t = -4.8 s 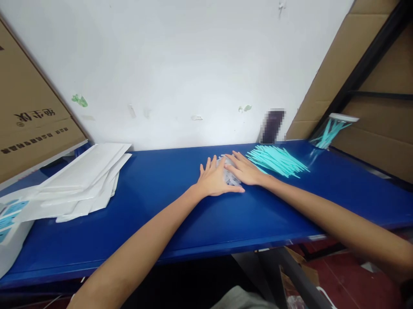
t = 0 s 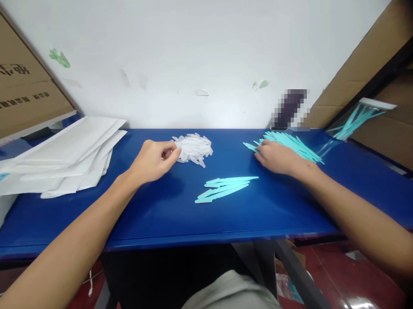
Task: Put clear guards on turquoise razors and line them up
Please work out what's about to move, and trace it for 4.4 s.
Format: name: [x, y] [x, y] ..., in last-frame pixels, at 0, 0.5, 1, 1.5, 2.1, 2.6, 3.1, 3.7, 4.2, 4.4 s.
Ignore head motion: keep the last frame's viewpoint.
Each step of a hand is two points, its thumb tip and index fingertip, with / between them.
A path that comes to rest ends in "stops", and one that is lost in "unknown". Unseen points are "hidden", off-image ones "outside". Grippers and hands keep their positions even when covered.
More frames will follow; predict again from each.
turquoise razor: [254, 149] [225, 172] [225, 176] stops
small bunch of turquoise razors: hidden hidden hidden hidden [273, 154] [263, 155] [234, 166] stops
left hand: [181, 152]/[171, 163] [207, 182]/[197, 183] [212, 196]/[203, 179] [202, 173]/[201, 166] [201, 173]/[200, 168] stops
right hand: [254, 154]/[259, 158] [234, 168]/[226, 163] [230, 178]/[229, 178] [274, 153]/[279, 152] [272, 153]/[275, 153] [262, 158]/[265, 159] [239, 169]/[238, 167] [239, 166]/[240, 166] [240, 166]/[241, 166] [244, 161]/[247, 162]

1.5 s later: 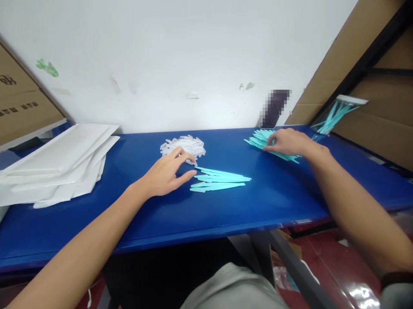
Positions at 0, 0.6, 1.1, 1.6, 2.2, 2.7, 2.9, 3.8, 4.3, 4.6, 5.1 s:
small bunch of turquoise razors: hidden [264, 150] [254, 152] [227, 164] [228, 163] [227, 163] [230, 163] [230, 163] [227, 163] [221, 165] [219, 166]
left hand: [196, 172]/[196, 165] [195, 172]/[194, 168] [196, 173]/[194, 170] [196, 173]/[194, 170] [196, 173]/[194, 170] [195, 173]/[193, 171] [195, 172]/[194, 170] [195, 171]/[193, 169] [199, 174]/[200, 165] [201, 179]/[204, 170] [205, 182]/[208, 167]
right hand: [265, 149]/[269, 148] [262, 149]/[266, 149] [254, 154]/[257, 155] [231, 167]/[231, 165] [232, 163]/[233, 164] [232, 163]/[234, 164] [237, 158]/[239, 159] [242, 151]/[243, 153] [229, 166]/[226, 162] [225, 168]/[220, 165] [220, 167]/[218, 165]

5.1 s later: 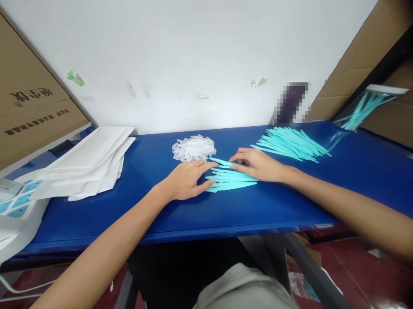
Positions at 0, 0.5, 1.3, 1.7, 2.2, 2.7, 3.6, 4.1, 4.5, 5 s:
left hand: [216, 181]/[218, 166] [214, 175]/[215, 162] [217, 159]/[220, 154] [207, 153]/[208, 154] [228, 176]/[231, 170] [217, 164]/[219, 159] [216, 168]/[219, 160] [211, 166]/[215, 158] [210, 164]/[212, 157] [212, 166]/[213, 155]
right hand: [231, 166]/[228, 164] [233, 164]/[227, 161] [234, 162]/[229, 161] [236, 167]/[229, 164] [237, 166]/[230, 165] [237, 168]/[231, 168] [237, 173]/[228, 170] [238, 176]/[225, 171] [238, 183]/[225, 175] [239, 188]/[226, 182]

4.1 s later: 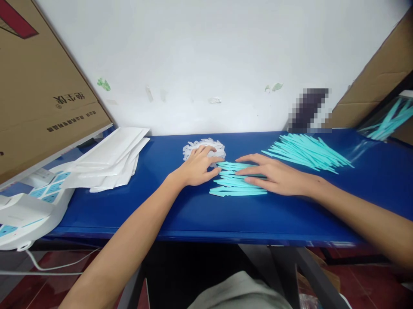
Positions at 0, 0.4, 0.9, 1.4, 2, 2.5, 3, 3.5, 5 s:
clear razor guard: hidden hidden hidden hidden hidden hidden [206, 179] [204, 184] [203, 170]
left hand: [220, 169]/[224, 162] [219, 167]/[221, 160] [220, 169]/[222, 159] [218, 168]/[219, 156] [211, 166]/[217, 165] [213, 161]/[215, 161] [205, 179]/[202, 183] [200, 186]/[203, 184] [199, 172]/[199, 175]
right hand: [247, 181]/[234, 176] [246, 188]/[233, 180] [248, 193]/[234, 186] [246, 191]/[232, 179] [245, 192]/[232, 180] [244, 191]/[250, 190] [244, 195]/[241, 192] [248, 194]/[250, 196] [246, 166]/[242, 167]

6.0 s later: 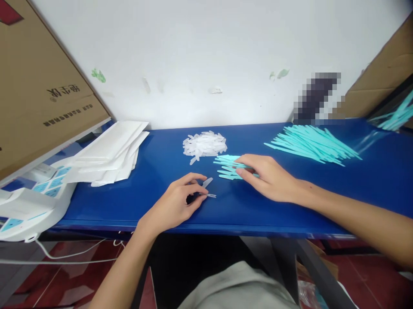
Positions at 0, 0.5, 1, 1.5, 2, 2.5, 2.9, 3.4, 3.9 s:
clear razor guard: [210, 196] [206, 204] [210, 201] [211, 201] [211, 201] [210, 202] [201, 182] [181, 174] [191, 184]
clear razor guard: [207, 182] [210, 180] [207, 176] [207, 190] [216, 191] [225, 192] [225, 192] [225, 192] [228, 179]
pair of turquoise razors: hidden hidden hidden hidden [228, 178] [231, 177] [233, 174] [225, 188] [241, 158]
left hand: [204, 195]/[209, 197] [203, 203]/[202, 209] [208, 200]/[208, 203] [209, 201]/[209, 203] [209, 200]/[207, 204] [209, 201]/[207, 205] [194, 182]/[196, 187] [176, 173]/[176, 180] [184, 182]/[185, 187]
right hand: [237, 169]/[237, 173] [236, 171]/[234, 177] [236, 173]/[233, 176] [237, 173]/[223, 161] [242, 176]/[227, 174] [243, 174]/[230, 171] [240, 176]/[236, 174] [230, 190]/[228, 188] [228, 182]/[230, 184]

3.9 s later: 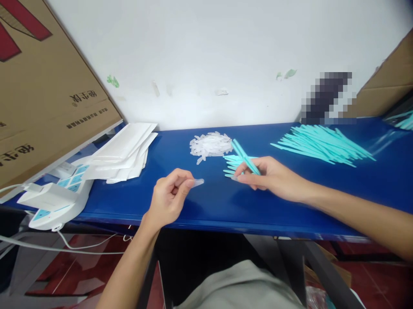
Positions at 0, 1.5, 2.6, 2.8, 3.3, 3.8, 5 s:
clear razor guard: [198, 182] [230, 211] [244, 213] [240, 204] [219, 189] stops
clear razor guard: [234, 178] [232, 186] [233, 194] [233, 198] [219, 186] [217, 184] [215, 186]
pair of turquoise razors: [247, 158] [243, 166] [239, 176] [238, 178] hidden hidden hidden
left hand: [192, 180]/[193, 184] [221, 202]/[226, 200] [237, 211]/[238, 211] [234, 205]/[235, 207] [214, 189]/[218, 185] stops
right hand: [234, 180]/[236, 182] [233, 187]/[232, 186] [239, 194]/[242, 197] [236, 199]/[242, 201] [243, 170]/[251, 180] [247, 178]/[255, 183] [247, 182]/[234, 181]

